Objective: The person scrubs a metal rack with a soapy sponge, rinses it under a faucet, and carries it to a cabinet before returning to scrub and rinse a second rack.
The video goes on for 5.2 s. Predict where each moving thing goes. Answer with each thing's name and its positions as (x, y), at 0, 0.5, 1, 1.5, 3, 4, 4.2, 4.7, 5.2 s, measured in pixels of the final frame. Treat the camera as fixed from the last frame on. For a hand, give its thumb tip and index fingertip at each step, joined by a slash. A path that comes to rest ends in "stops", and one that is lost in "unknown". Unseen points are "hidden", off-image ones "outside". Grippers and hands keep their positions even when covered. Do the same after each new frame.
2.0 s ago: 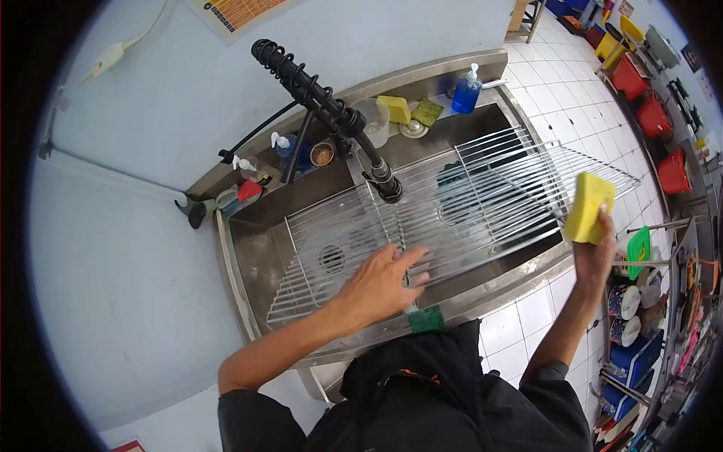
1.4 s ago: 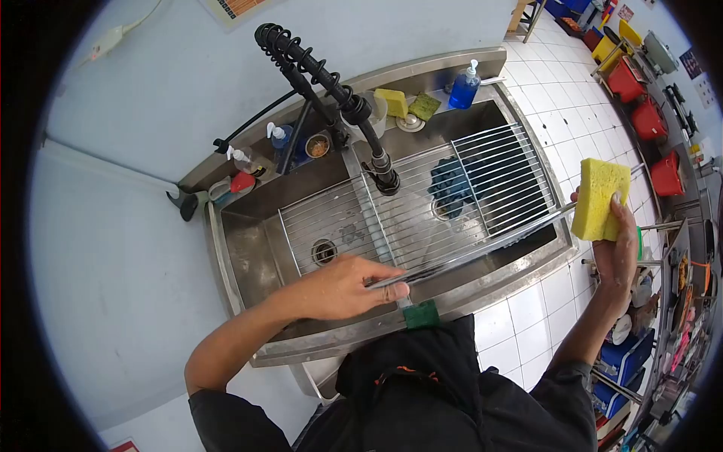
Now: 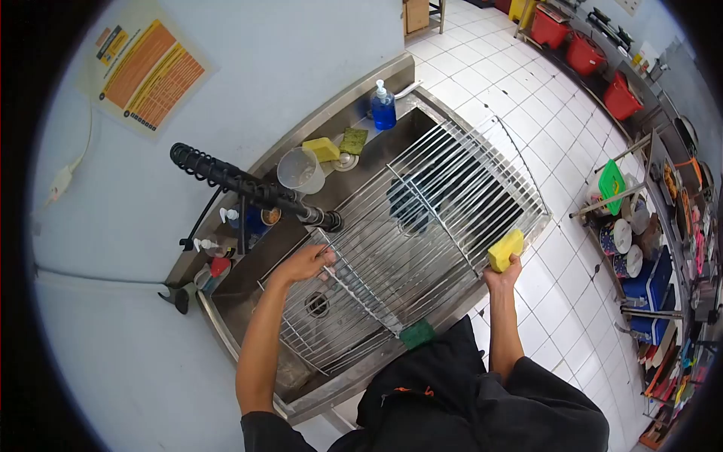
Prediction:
metal wire rack: (404, 246) (399, 247) (392, 257) (387, 258) (357, 287) (346, 283) stops
yellow sponge: (505, 250) (500, 240) (496, 227) (423, 231) (329, 366) (331, 318) (323, 320) (309, 330) (311, 330)
left hand: (334, 255)/(331, 262) (343, 245)/(339, 237) (341, 234)/(331, 225) (306, 351)/(306, 352) (296, 357)/(327, 345) (303, 341)/(308, 343) stops
right hand: (511, 253)/(505, 242) (506, 241)/(503, 234) (500, 223)/(497, 226) (425, 244)/(424, 234) (345, 371)/(331, 370) (336, 311)/(322, 306) (327, 323)/(316, 310) (318, 337)/(303, 327) (321, 338)/(306, 327)

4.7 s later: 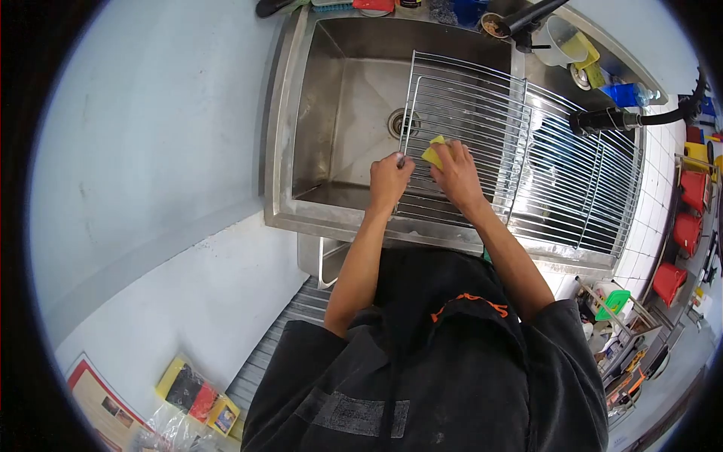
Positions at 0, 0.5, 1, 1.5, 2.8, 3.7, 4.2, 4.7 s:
yellow sponge: (436, 153) (438, 154) (439, 154) (439, 154) (455, 196) (525, 157) (436, 108) (486, 113)
left hand: (410, 160)/(406, 165) (409, 158)/(405, 164) (409, 159)/(408, 164) (409, 159)/(408, 163) (405, 180)/(417, 190) (414, 179)/(422, 176) (410, 181)/(416, 175) (408, 171)/(417, 171)
right hand: (434, 168)/(436, 145) (437, 171)/(439, 148) (437, 171)/(440, 148) (437, 171)/(441, 147) (464, 203)/(457, 187) (531, 157)/(534, 147) (446, 105)/(444, 94) (507, 122)/(510, 113)

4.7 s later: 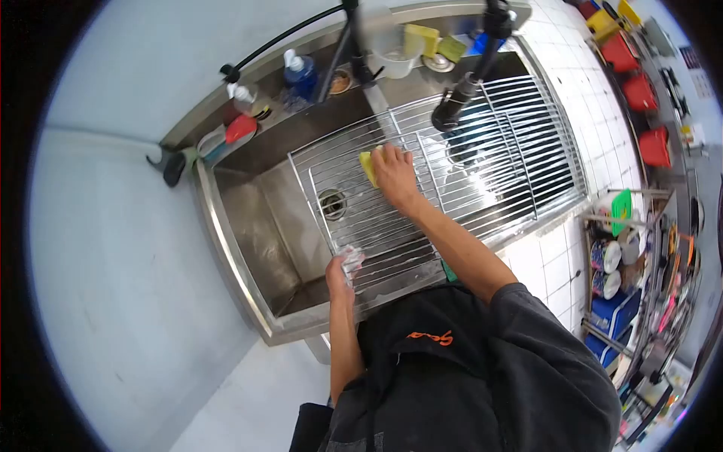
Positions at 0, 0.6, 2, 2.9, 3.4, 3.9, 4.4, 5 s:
metal wire rack: (446, 176) (462, 169) (476, 166) (473, 172) (474, 169) (484, 168) (481, 159) (483, 159)
yellow sponge: (369, 167) (455, 142) (528, 165) (486, 199) (478, 216) (556, 188) (574, 153) (560, 105)
left hand: (341, 254)/(350, 248) (447, 214)/(431, 188) (448, 206)/(437, 180) (447, 201)/(440, 177) (446, 197)/(440, 175) (450, 197)/(441, 177) (452, 193)/(437, 177) (453, 191)/(441, 175)
right hand: (391, 162)/(389, 152) (452, 156)/(464, 140) (528, 177)/(533, 171) (469, 210)/(469, 201) (468, 234)/(467, 226) (554, 198)/(556, 192) (561, 139)/(563, 131) (562, 110)/(564, 103)

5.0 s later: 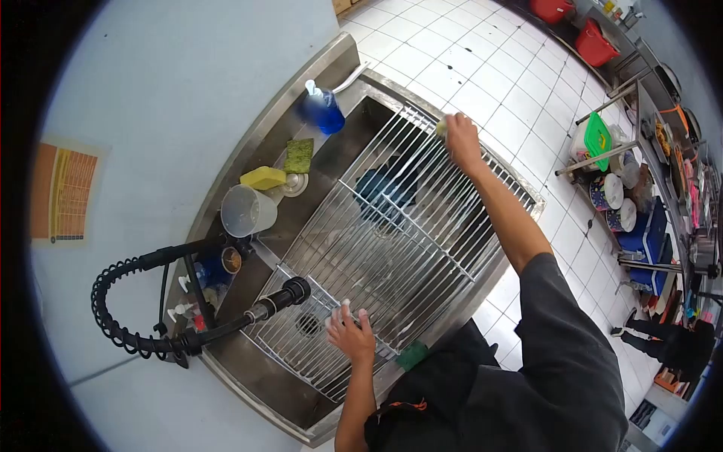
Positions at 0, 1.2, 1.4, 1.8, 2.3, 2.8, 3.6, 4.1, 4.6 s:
metal wire rack: (382, 258) (381, 269) (376, 273) (374, 292) (369, 323) (360, 340) (378, 316) (371, 317) (360, 314)
yellow sponge: (443, 127) (508, 206) (511, 206) (527, 198) (508, 217) (519, 199) (532, 197) (547, 159) (378, 312)
left hand: (363, 312)/(345, 303) (308, 379)/(305, 379) (314, 380)/(320, 375) (305, 395)/(314, 393) (297, 428)/(304, 424) (288, 436)/(290, 423) (291, 428)/(296, 427) (300, 418)/(306, 424) (301, 418)/(309, 420)
right hand: (450, 131)/(447, 120) (509, 204)/(512, 196) (511, 203)/(513, 197) (530, 195)/(529, 188) (510, 212)/(505, 203) (525, 196)/(513, 183) (534, 194)/(537, 183) (544, 165)/(548, 152) (387, 320)/(376, 312)

